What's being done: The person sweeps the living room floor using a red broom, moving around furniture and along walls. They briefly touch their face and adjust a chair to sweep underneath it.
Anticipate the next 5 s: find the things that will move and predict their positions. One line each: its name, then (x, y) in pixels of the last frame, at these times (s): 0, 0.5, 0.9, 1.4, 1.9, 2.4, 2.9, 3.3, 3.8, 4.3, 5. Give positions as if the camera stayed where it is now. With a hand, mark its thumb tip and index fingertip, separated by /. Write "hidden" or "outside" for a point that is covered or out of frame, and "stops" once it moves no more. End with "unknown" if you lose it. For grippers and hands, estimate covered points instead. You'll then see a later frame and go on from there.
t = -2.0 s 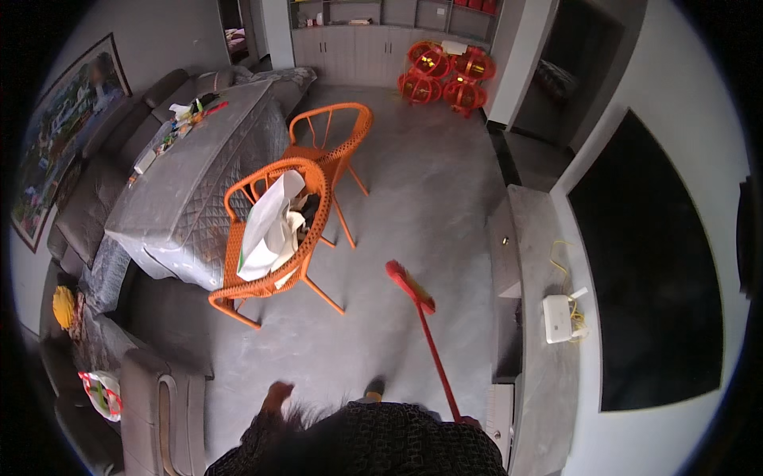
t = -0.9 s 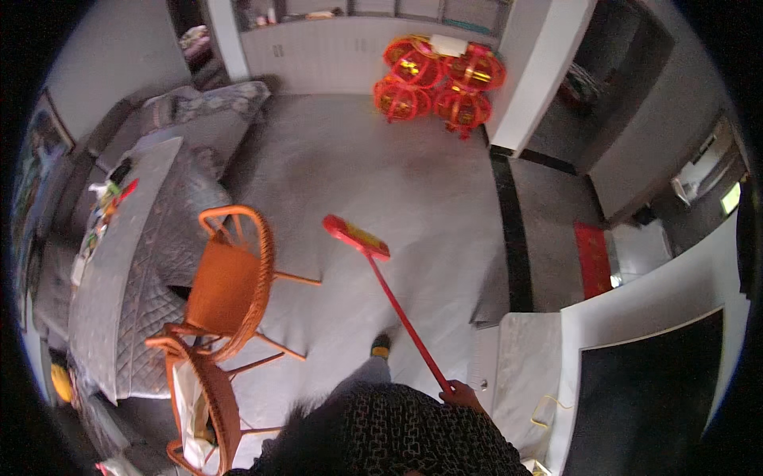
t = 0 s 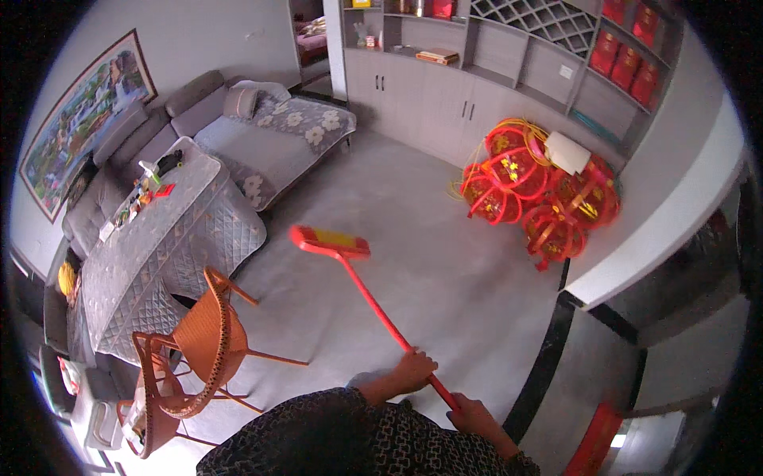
red broom: (373, 305) (376, 262) (424, 182) (421, 117) (434, 92) (427, 98) (407, 115) (407, 118) (404, 112) (397, 115) (397, 115)
left hand: (427, 378)/(434, 370) (407, 293)/(409, 293) (413, 223)/(415, 221) (412, 148)/(409, 143) (441, 113)/(439, 112) (428, 123)/(426, 123) (411, 115)/(406, 116) (407, 116)/(404, 116) (410, 111)/(405, 113) (400, 113)/(398, 116) (400, 115)/(398, 115)
right hand: (448, 413)/(453, 398) (484, 217)/(492, 207) (476, 130)/(473, 120) (461, 88)/(460, 89) (434, 76)/(437, 74) (426, 82)/(427, 82) (471, 32)/(472, 29) (497, 17)/(500, 12) (488, 13)/(491, 7) (459, 20)/(459, 13) (449, 32)/(454, 24)

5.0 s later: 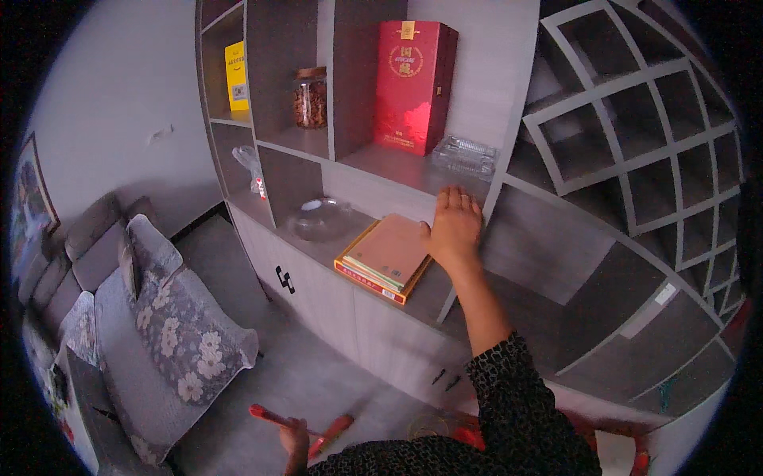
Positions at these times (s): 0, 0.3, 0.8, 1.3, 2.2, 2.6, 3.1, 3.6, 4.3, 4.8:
red broom: (294, 427) (292, 426) (290, 418) (281, 428) (289, 420) (274, 434) (319, 433) (363, 405) (307, 412) (294, 420)
left hand: (301, 423)/(297, 428) (302, 420)/(298, 427) (300, 414)/(294, 417) (290, 421)/(285, 425) (274, 404)/(275, 402) (286, 419)/(283, 420) (333, 434)/(329, 425) (413, 414)/(414, 405) (364, 419)/(361, 417) (350, 431)/(346, 428)
right hand: (428, 221)/(447, 189) (420, 219)/(444, 187) (387, 213)/(389, 194) (398, 195)/(308, 207) unknown

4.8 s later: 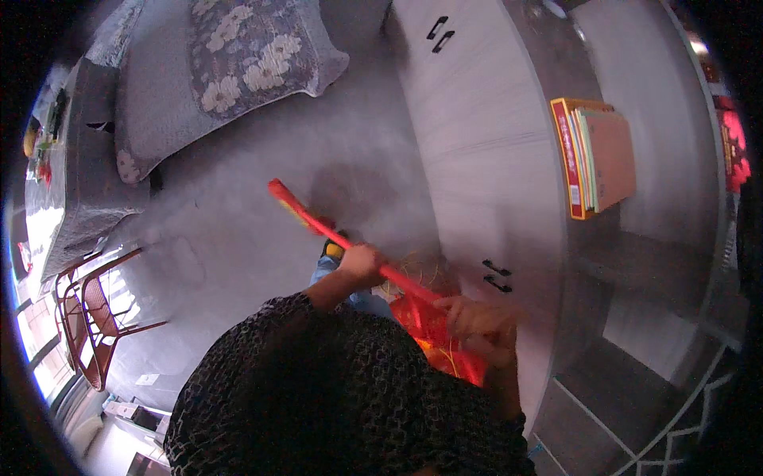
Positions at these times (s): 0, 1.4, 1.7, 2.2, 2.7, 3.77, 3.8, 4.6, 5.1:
red broom: (348, 245) (345, 181) (287, 163) (260, 186) (233, 164) outside outside hidden hidden
left hand: (390, 273)/(387, 266) (397, 214)/(390, 214) (365, 182)/(357, 178) (294, 186)/(287, 187) (266, 154)/(259, 163) (421, 14)/(415, 7) (415, 4)/outside unknown
right hand: (465, 348)/(476, 347) (475, 230)/(479, 226) (434, 191)/(445, 187) (264, 193)/(280, 195) (244, 212)/(260, 193) outside outside unknown

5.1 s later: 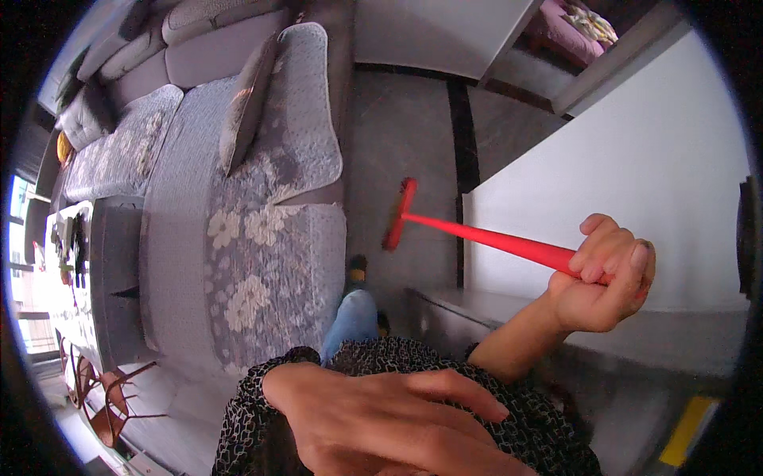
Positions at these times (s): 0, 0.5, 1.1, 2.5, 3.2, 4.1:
red broom: (471, 234) (447, 62) (507, 1) (506, 25) (503, 34) (525, 41)
white charging cable: hidden hidden hidden (354, 1) (377, 40) outside
left hand: outside (344, 97)/(345, 83) (374, 85)/(373, 84) (381, 27)/(380, 22) (385, 63)/(382, 64) (406, 6)/(399, 8)
right hand: (642, 242)/(612, 273) (579, 46)/(568, 62) (531, 10)/(525, 18) (533, 31)/(531, 31) (547, 33)/(549, 32) (558, 51)/(556, 53)

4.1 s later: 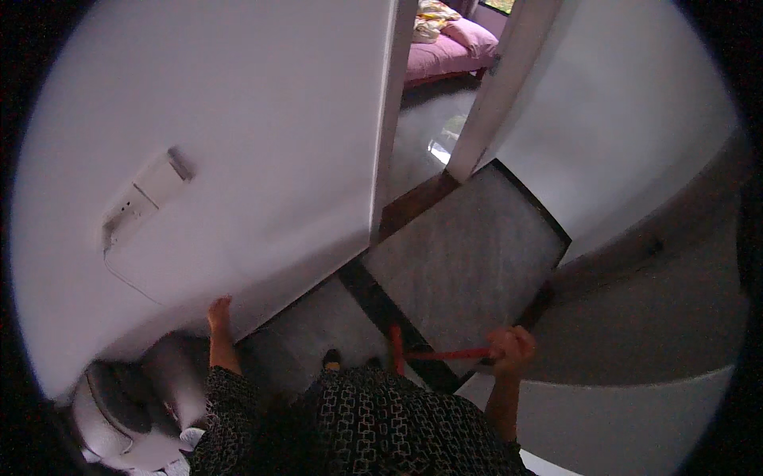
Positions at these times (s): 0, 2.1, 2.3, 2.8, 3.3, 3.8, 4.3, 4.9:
red broom: (435, 356) (412, 349) (406, 358) (353, 367) (348, 372) (364, 400) (340, 379) (324, 376)
white charging cable: (155, 302) (152, 340) (165, 294) (146, 319) (173, 335) (152, 317) (284, 341) (157, 293)
left hand: (218, 294)/(214, 294) (63, 362)/(53, 350) (96, 348)/(83, 335) (139, 343)/(130, 344) (147, 357)/(138, 354) (183, 332)/(176, 319) (210, 310)/(208, 305) (171, 299)/(183, 307)
right hand: (505, 334)/(501, 336) (454, 298)/(450, 305) (465, 314)/(462, 328) (402, 350)/(400, 359) (396, 374)/(392, 384) (461, 462)/(444, 465) (445, 453)/(430, 460) (420, 426)/(414, 435)

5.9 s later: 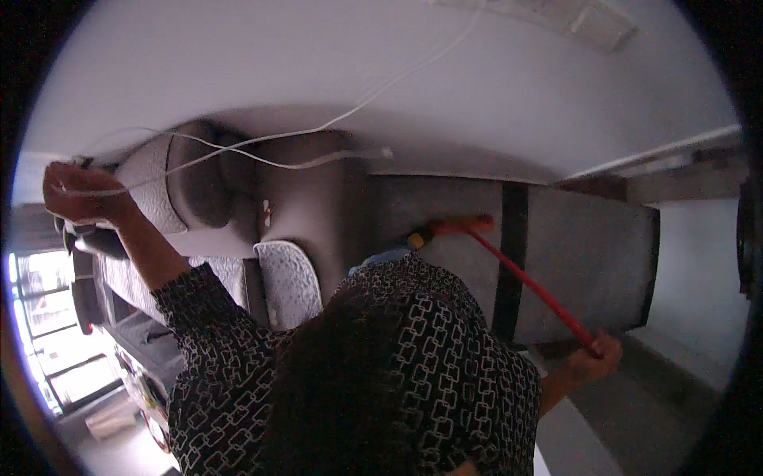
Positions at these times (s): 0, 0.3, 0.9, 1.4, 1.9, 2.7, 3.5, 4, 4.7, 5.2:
red broom: (521, 276) (526, 272) (520, 267) (532, 274) (542, 266) (500, 309) (540, 352) (560, 312) (561, 317) (551, 341)
white charging cable: (227, 148) (275, 171) (319, 170) (358, 185) (375, 173) (375, 173) (375, 173) (375, 173) hidden hidden
left hand: (66, 164)/(62, 163) (153, 105)/(142, 98) (265, 212)/(253, 213) (298, 221)/(291, 211) (452, 248)/(445, 257) (487, 294)/(483, 298) (518, 346)/(515, 344) (530, 315)/(524, 312) (525, 320)/(525, 316) (532, 329)/(529, 323)
right hand: (609, 343)/(600, 341) (624, 335)/(611, 343) (618, 333)/(605, 341) (612, 340)/(602, 345) (622, 346)/(609, 355) (531, 391)/(530, 387) (550, 429)/(550, 426) (576, 376)/(574, 379) (579, 373)/(576, 370) (544, 390)/(545, 392)

